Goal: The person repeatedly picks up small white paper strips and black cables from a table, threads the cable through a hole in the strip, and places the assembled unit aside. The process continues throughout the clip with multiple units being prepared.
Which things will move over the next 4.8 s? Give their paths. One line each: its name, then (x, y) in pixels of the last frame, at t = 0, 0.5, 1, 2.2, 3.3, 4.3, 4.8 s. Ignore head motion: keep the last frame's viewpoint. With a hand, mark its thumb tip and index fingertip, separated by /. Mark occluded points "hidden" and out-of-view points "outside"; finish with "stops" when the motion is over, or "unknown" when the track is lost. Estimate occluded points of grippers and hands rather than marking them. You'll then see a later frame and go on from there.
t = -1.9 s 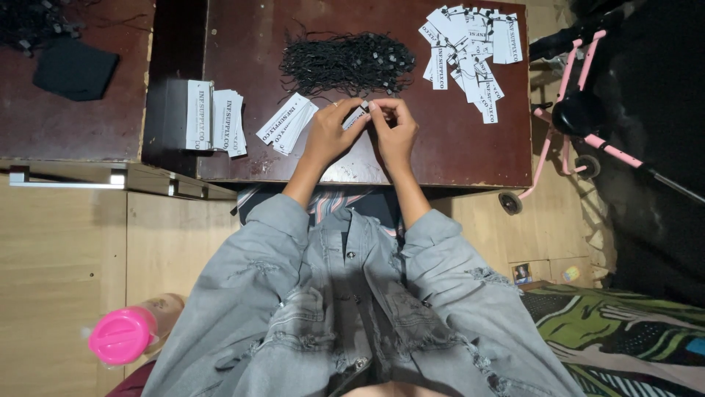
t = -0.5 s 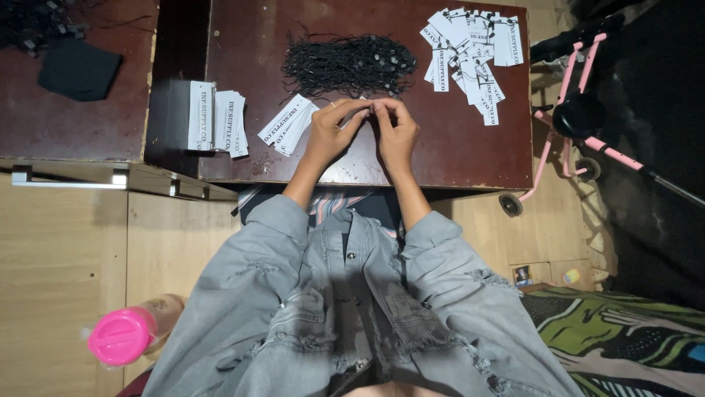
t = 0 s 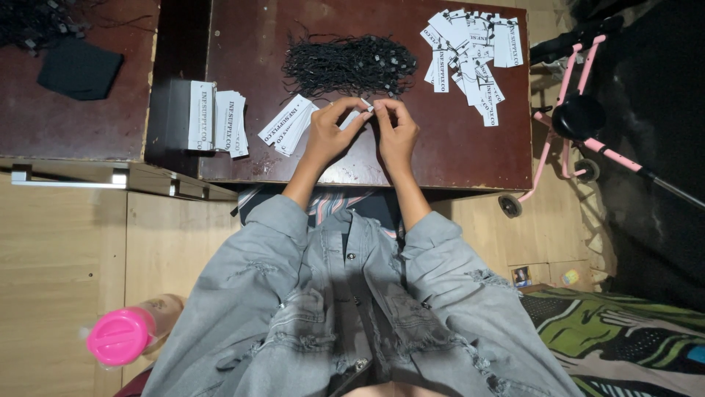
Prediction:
white printed paper tag: (351, 117) (344, 112) (352, 116) (356, 125) (352, 113) (430, 85) (430, 90)
black tag cord: (370, 108) (361, 113) (363, 107) (358, 105) (344, 90) hidden hidden
left hand: (368, 114)/(367, 107) (351, 99)/(346, 98) (359, 103)/(355, 102) (353, 102)/(355, 92) (339, 94)/(341, 87) (329, 91)/(331, 77) (326, 91)/(327, 78)
right hand: (378, 102)/(377, 100) (370, 106)/(374, 107) (367, 106)/(370, 102) (361, 110)/(365, 109) (355, 117)/(358, 114) (424, 103)/(430, 97) (420, 110)/(473, 109)

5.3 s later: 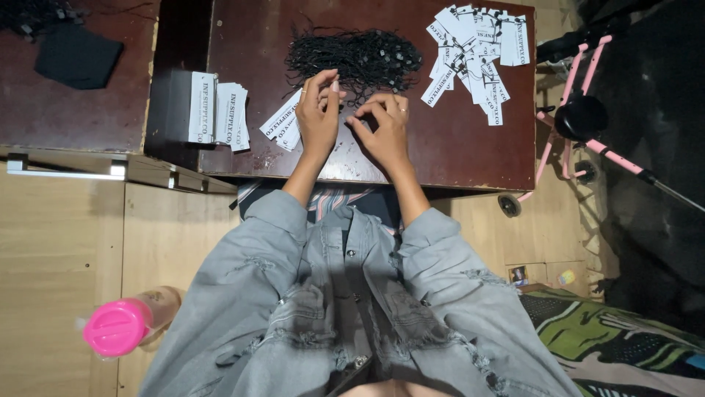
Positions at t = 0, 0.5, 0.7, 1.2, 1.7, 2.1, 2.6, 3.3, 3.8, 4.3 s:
white printed paper tag: (286, 129) (286, 129) (286, 129) (286, 129) (286, 129) (286, 129) (286, 129) (300, 106) (312, 97) (357, 117)
left hand: (333, 85)/(337, 73) (363, 113)/(370, 91) (372, 118)/(376, 97) (356, 93)/(358, 92) (333, 84)/(338, 81) (366, 101)/(371, 89) (361, 97)/(362, 83) (310, 103)/(298, 94) (327, 82)/(316, 84) (360, 97)/(356, 84)
right hand: (350, 117)/(359, 117) (377, 100)/(378, 101) (379, 99)/(379, 101) (428, 96)/(420, 94) (431, 98)/(426, 102) (381, 98)/(378, 90) (376, 101)/(374, 98) (379, 99)/(378, 98) stops

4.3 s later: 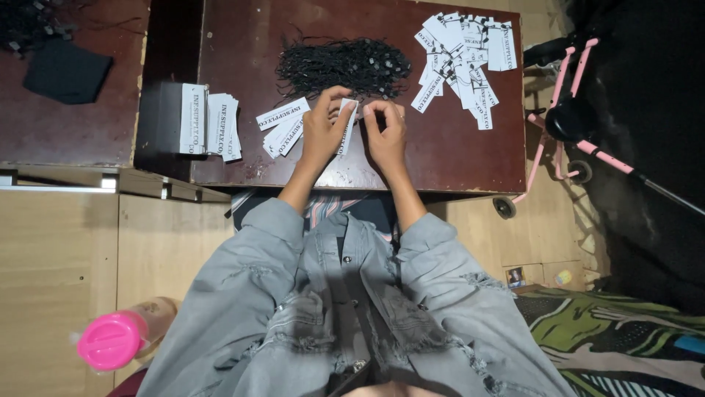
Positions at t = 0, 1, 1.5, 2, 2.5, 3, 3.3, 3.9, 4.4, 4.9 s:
white printed paper tag: (345, 126) (344, 129) (340, 126) (337, 122) (338, 119) (323, 108) (328, 110) (335, 115) (329, 113) hidden
black tag cord: (363, 111) (361, 113) (365, 108) (363, 110) (371, 112) (384, 124) (386, 116) (363, 111) (353, 114) (359, 114)
left hand: (350, 104)/(346, 92) (351, 117)/(357, 97) (353, 118)/(359, 100) (349, 118)/(352, 92) (351, 114)/(350, 107) (331, 100)/(333, 95) (340, 105)/(339, 97) (349, 110)/(349, 103) (343, 107)/(341, 102) (348, 114)/(359, 108)
right hand: (367, 108)/(369, 109) (360, 114)/(363, 115) (359, 111)/(372, 107) (360, 112)/(360, 108) (382, 103)/(385, 104) (409, 102)/(403, 101) (402, 101)/(410, 91) (359, 116)/(360, 96) (355, 115)/(353, 116) (365, 110)/(362, 112)

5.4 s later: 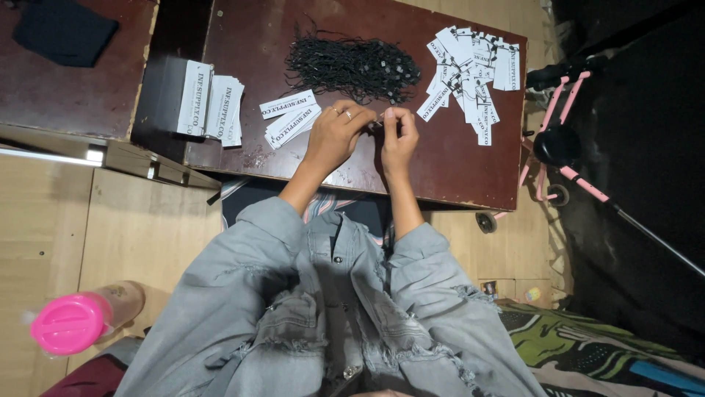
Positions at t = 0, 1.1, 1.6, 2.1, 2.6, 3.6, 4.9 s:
black tag cord: (376, 124) (362, 114) (371, 118) (374, 123) (365, 112) stops
left hand: (363, 119)/(375, 117) (355, 108)/(355, 95) (363, 116)/(370, 114) (367, 120)/(373, 120) (358, 108)/(359, 103) (353, 105)/(352, 100) (366, 121)/(364, 108)
right hand: (390, 110)/(384, 115) (369, 113)/(364, 120) (378, 111)/(373, 116) (389, 107)/(383, 113) (372, 112)/(371, 115) (365, 117)/(367, 113) (371, 113)/(371, 110)

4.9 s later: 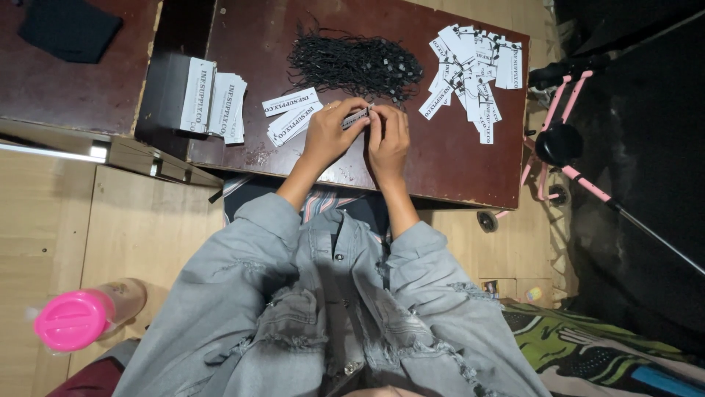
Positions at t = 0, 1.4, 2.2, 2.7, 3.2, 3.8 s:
white printed paper tag: (354, 118) (357, 114) (370, 142) (360, 134) (356, 131) (367, 129)

